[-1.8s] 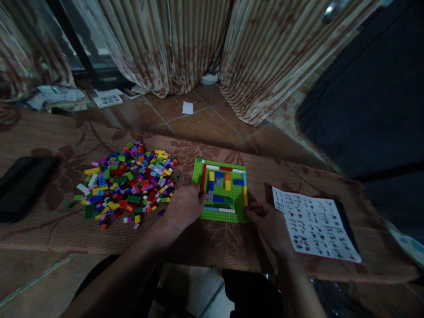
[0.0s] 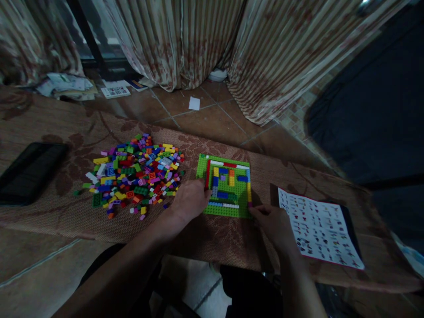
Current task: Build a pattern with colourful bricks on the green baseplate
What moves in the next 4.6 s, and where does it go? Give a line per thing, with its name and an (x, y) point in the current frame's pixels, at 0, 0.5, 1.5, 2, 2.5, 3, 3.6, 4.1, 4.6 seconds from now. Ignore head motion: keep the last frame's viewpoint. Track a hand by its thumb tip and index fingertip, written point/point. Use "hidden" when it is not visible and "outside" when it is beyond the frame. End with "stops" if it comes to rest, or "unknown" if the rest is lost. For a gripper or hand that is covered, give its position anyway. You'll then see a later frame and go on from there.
left hand: (209, 191)/(203, 192) (209, 191)/(203, 193) (202, 184)/(198, 178) (202, 185)/(198, 179) (200, 181)/(198, 177) (199, 182)/(199, 179) stops
right hand: (251, 208)/(251, 212) (251, 205)/(252, 211) (250, 194)/(250, 200) (248, 194)/(248, 198) (258, 191)/(254, 198) (254, 197)/(251, 207) (244, 169)/(242, 169) (238, 172)/(237, 174) (240, 170)/(238, 171)

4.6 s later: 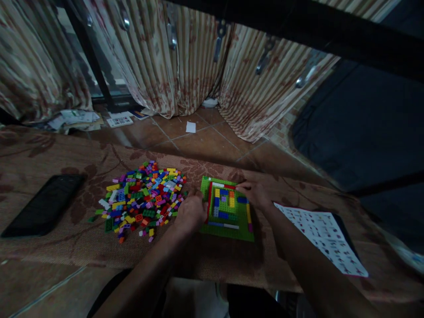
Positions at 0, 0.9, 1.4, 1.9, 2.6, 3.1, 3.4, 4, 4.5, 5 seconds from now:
small light grey-blue brick: hidden hidden (170, 192) (190, 195) (226, 199) (199, 197) (204, 201) (214, 207) (221, 212) (220, 211)
left hand: (204, 204)/(202, 200) (244, 239)/(246, 232) (226, 225)/(231, 227) (208, 206)/(218, 208) (226, 204)/(226, 200) (203, 188)/(206, 191) (199, 189)/(200, 194) (216, 208)/(221, 201) (221, 213)/(231, 207) (219, 214)/(227, 208)
right hand: (237, 188)/(236, 189) (172, 201)/(171, 200) (168, 187)/(172, 186) unknown

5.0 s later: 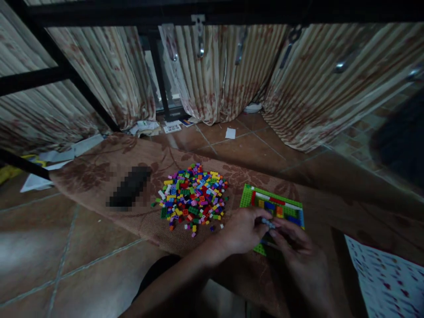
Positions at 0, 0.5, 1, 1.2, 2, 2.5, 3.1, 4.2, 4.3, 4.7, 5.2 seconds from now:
small light grey-blue brick: (268, 223) (262, 222) (261, 222) (263, 221) (251, 213) (231, 197) (240, 206) (243, 210) (243, 211) (243, 208) (271, 227)
left hand: (267, 227)/(277, 222) (263, 228)/(270, 220) (265, 228)/(269, 222) (263, 227)/(268, 221) (253, 218)/(258, 211) (230, 199)/(235, 195) (240, 209)/(246, 208) (242, 210)/(247, 208) (241, 210)/(247, 207) (242, 210)/(249, 205) (270, 229)/(280, 222)
right hand: (273, 231)/(273, 222) (265, 230)/(268, 220) (266, 231)/(268, 222) (269, 230)/(270, 222) (282, 229)/(281, 224) (313, 230)/(310, 226) (316, 235)/(312, 232) (303, 234)/(301, 239) (302, 234)/(301, 238) (301, 233)/(299, 238) (279, 236)/(276, 222)

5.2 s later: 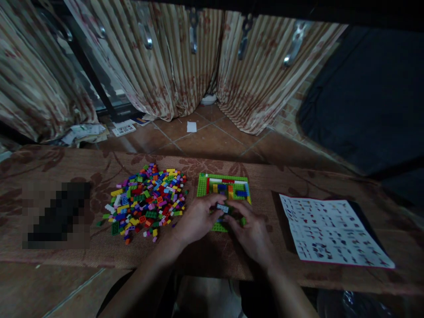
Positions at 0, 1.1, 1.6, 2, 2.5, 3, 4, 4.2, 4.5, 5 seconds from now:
small light grey-blue brick: (223, 208) (245, 221) stops
left hand: (221, 211)/(229, 202) (233, 223)/(238, 218) (234, 222)/(237, 218) (233, 222)/(237, 219) (232, 222)/(235, 219) (231, 222)/(235, 220) (231, 221)/(231, 224) (231, 221)/(231, 224) (232, 221)/(231, 223) (233, 223)/(235, 221)
right hand: (229, 214)/(226, 203) (250, 224)/(245, 220) (248, 223)/(243, 218) (248, 221)/(243, 218) (248, 222)/(244, 219) (247, 222)/(243, 221) (244, 222)/(241, 222) (243, 222)/(241, 221) (244, 222)/(241, 220) (256, 216)/(252, 211)

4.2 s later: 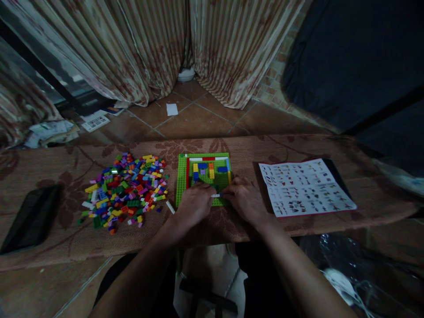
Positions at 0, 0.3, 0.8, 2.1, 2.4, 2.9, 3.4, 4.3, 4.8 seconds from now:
left hand: (212, 197)/(213, 199) (213, 197)/(213, 199) (214, 199)/(217, 196) (226, 201)/(225, 199) (228, 201)/(226, 198) (227, 197)/(226, 202) (224, 196)/(224, 202) (224, 195)/(225, 195) (211, 198)/(215, 195)
right hand: (225, 196)/(223, 195) (225, 196)/(223, 195) (235, 188)/(231, 184) (241, 186)/(236, 186) (242, 186)/(237, 186) (243, 186)/(238, 187) (239, 190)/(235, 191) (241, 188)/(235, 187) (228, 195)/(224, 193)

